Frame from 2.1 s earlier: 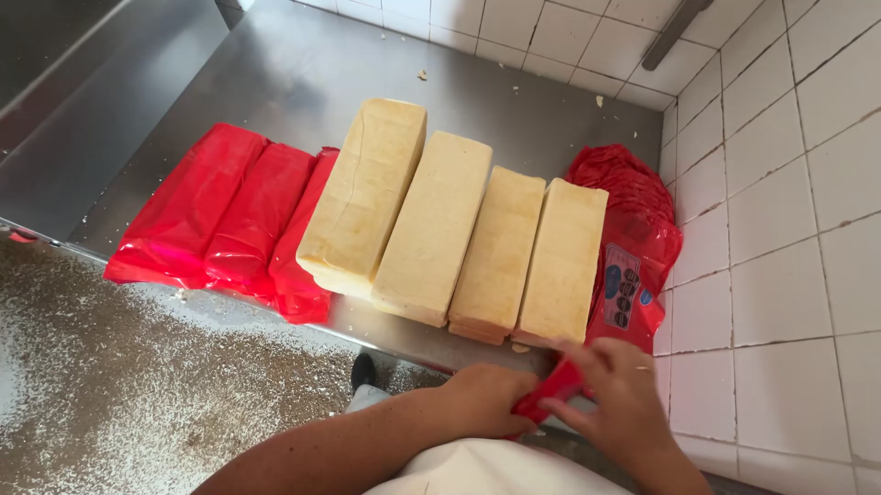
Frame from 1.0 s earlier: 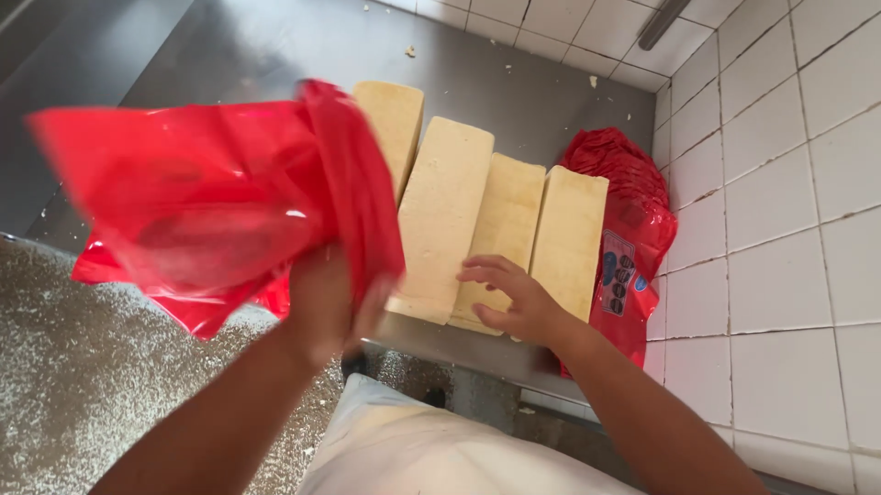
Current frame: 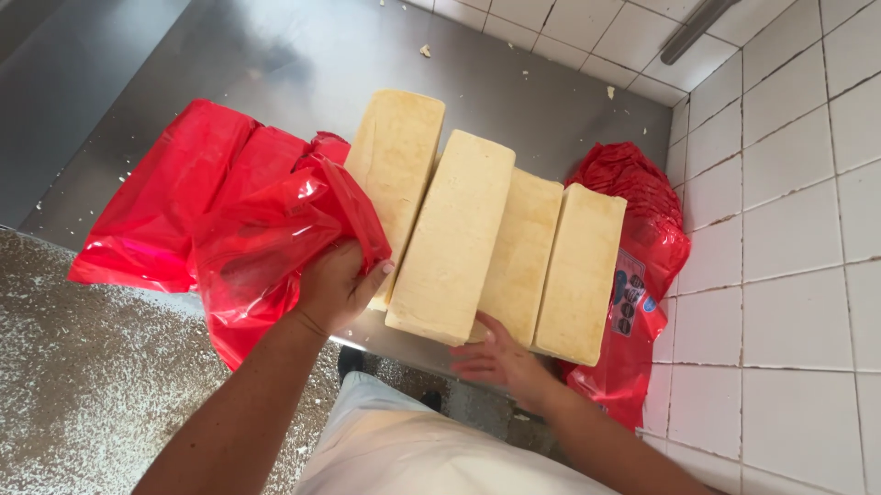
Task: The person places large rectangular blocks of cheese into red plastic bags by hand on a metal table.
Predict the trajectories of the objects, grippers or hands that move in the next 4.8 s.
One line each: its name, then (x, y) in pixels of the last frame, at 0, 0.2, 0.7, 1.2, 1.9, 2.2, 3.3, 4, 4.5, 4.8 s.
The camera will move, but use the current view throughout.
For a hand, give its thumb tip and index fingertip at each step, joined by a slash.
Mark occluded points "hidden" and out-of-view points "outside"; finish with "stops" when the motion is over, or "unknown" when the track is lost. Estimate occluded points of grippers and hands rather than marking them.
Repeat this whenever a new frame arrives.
red plastic bag: (282, 247) (280, 244) (310, 259) (407, 144) (437, 136) (430, 137) (385, 195) (394, 192) (384, 192) (385, 188)
rectangular cheese block: (453, 237) (453, 237) (475, 244) (558, 203) (584, 212) (582, 217) (596, 212) (594, 202) stops
left hand: (388, 263)/(376, 269) (390, 263)/(378, 270) (438, 327)/(423, 258) (594, 129)/(579, 107) (643, 96)/(596, 84) (655, 112)/(588, 95) (636, 113)/(579, 137) (616, 92)/(572, 120) (611, 93)/(569, 126) (609, 92)/(571, 127)
right hand: (485, 334)/(478, 314) (482, 309)/(445, 305) (502, 295)/(474, 289) (601, 343)/(586, 309) (603, 350)/(596, 324) (622, 279)/(619, 250) (584, 281)/(597, 239) (540, 310)/(563, 301) stops

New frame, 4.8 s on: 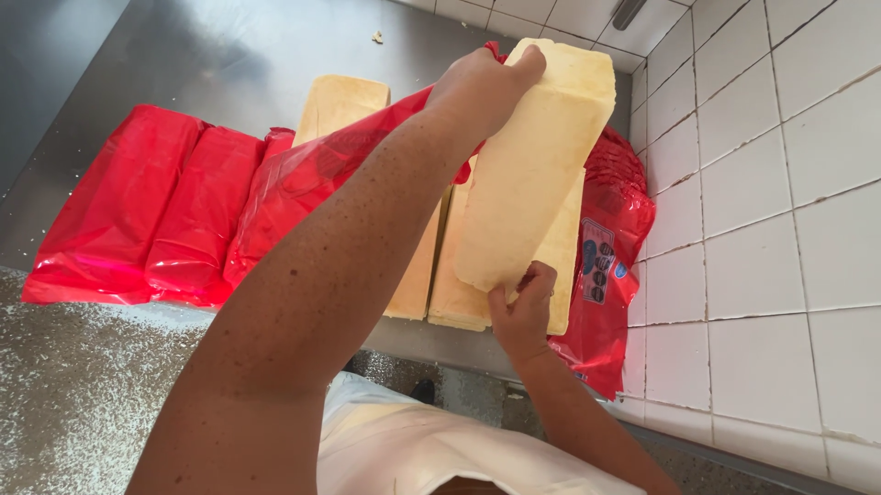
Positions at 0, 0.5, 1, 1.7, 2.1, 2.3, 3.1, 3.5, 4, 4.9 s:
red plastic bag: (319, 172) (331, 171) (328, 180) (421, 116) (381, 131) (391, 127) (396, 123) (370, 128) (386, 198) (591, 229)
rectangular cheese block: (534, 168) (535, 174) (536, 184) (436, 225) (400, 232) (401, 234) (399, 229) (410, 240) (513, 283) (521, 335)
left hand: (528, 51)/(504, 93) (537, 55)/(512, 99) (558, 67)/(511, 105) (403, 113)/(407, 134) (315, 135)/(336, 158) (321, 139)/(339, 162) (353, 141)/(362, 169) (357, 149)/(359, 170) (498, 232)/(502, 183) (490, 324)/(460, 295)
right hand: (501, 286)/(521, 274) (513, 312)/(516, 289) (563, 256)/(563, 245) (472, 347)/(493, 282) (502, 361)/(496, 349) (512, 342)/(504, 334) (469, 284)/(474, 222) (510, 275)/(502, 262) (534, 211)/(558, 116) (597, 325)/(611, 321)

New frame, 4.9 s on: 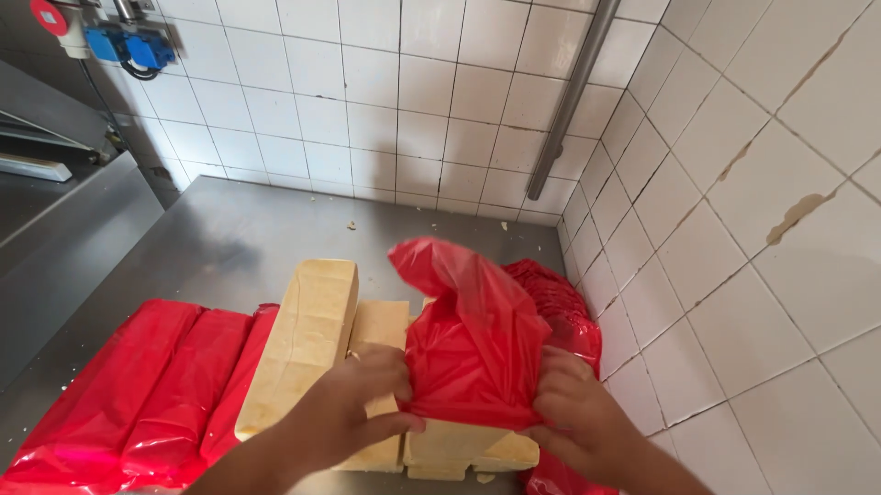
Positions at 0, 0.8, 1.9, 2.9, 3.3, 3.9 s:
red plastic bag: (471, 337) (469, 373) (174, 306) (218, 363) (228, 334) (228, 334)
left hand: (427, 430)/(402, 409) (445, 451)/(415, 337) (147, 414)/(170, 316) (235, 385)/(229, 377) unknown
right hand: (525, 425)/(538, 422) (483, 424)/(497, 352) (249, 440)/(268, 384) outside (574, 484)/(585, 492) (592, 418)/(582, 417)

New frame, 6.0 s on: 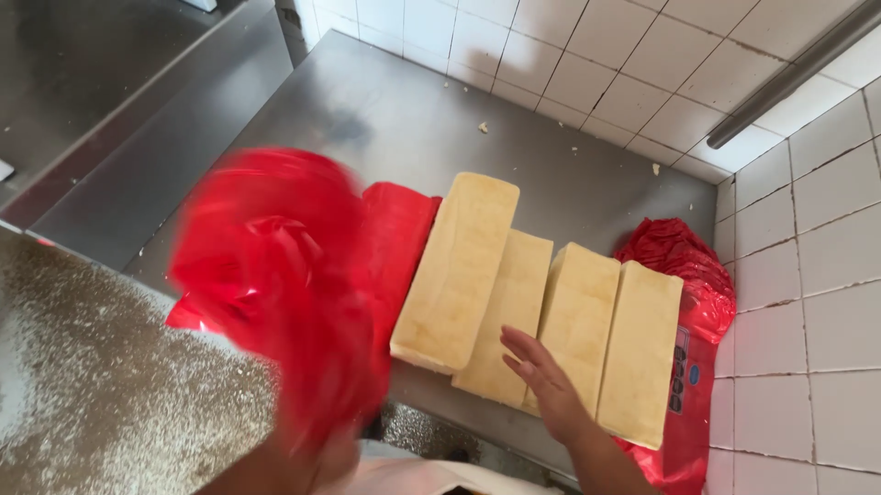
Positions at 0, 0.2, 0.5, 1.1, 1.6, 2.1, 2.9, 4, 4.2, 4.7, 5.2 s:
red plastic bag: (282, 275) (283, 277) (324, 288) (386, 186) (385, 200) (421, 130) (397, 128) (441, 171) (463, 169) (486, 181) (568, 197)
rectangular cheese block: (456, 271) (453, 271) (465, 267) (510, 221) (518, 222) (464, 219) (410, 223) (512, 270) (519, 278) (506, 289) (492, 273)
left hand: (389, 362)/(391, 345) (396, 290)/(391, 311) (408, 243)/(457, 257) (490, 183)/(478, 165) (548, 193)/(501, 180) (439, 139)/(429, 136) (374, 133)/(405, 148) (558, 217)/(551, 207) (581, 231)/(578, 215) (562, 265)/(570, 245) (508, 264)/(493, 220)
right hand: (523, 362)/(509, 332) (473, 346)/(487, 304) (524, 298)/(484, 283) (559, 202)/(547, 177) (595, 146)/(566, 151) (560, 228)/(515, 175) (464, 366)/(467, 329) (580, 308)/(588, 290) (654, 259)/(647, 237) (619, 249)/(616, 227) (634, 275)/(645, 233)

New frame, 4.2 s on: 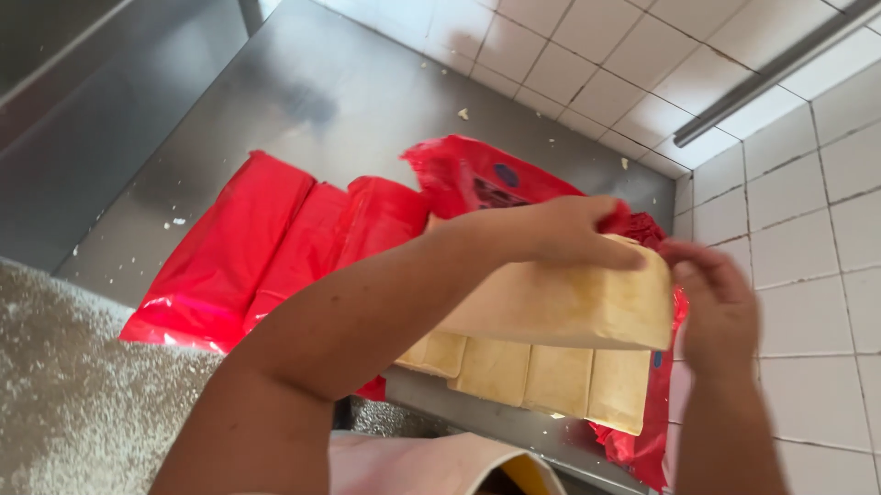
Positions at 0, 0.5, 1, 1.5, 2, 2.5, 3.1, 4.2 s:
red plastic bag: (496, 179) (479, 184) (599, 204) (594, 259) (583, 322) (521, 266) (303, 257) (328, 225)
left hand: (645, 260)/(616, 232) (629, 296)/(618, 266) (574, 294)/(542, 240) (463, 330)/(446, 304) (466, 359)/(456, 265) (476, 341)/(455, 251) (299, 320)/(285, 277) (350, 300)/(328, 257)
right hand: (676, 272)/(669, 250) (638, 259)/(636, 238) (654, 286)/(660, 243) (520, 340)/(527, 326) (651, 275)/(601, 266) (469, 342)/(470, 323) (327, 339)/(308, 312) (669, 408)/(672, 403)

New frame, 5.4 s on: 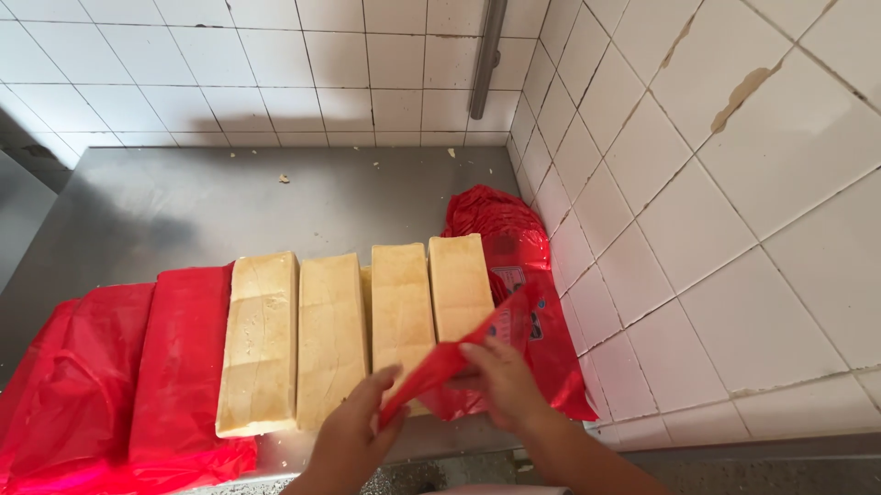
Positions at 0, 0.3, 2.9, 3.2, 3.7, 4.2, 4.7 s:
red plastic bag: (468, 360) (478, 406) (186, 322) (289, 224) (309, 236) (289, 255) (388, 238)
rectangular cheese block: (463, 289) (463, 289) (436, 293) (392, 285) (406, 285) (424, 301) (485, 314)
left hand: (405, 415)/(399, 371) (422, 454)/(419, 429) (295, 329)/(272, 346) (347, 226)/(344, 208) (378, 228)/(389, 224) (407, 264)/(373, 237) (519, 260)/(484, 231)
right hand: (463, 346)/(451, 345) (438, 451)/(446, 374) (402, 340)/(441, 250) (488, 286)/(521, 215) (429, 295)/(455, 235) (461, 248)/(462, 218) (575, 277)/(556, 242)

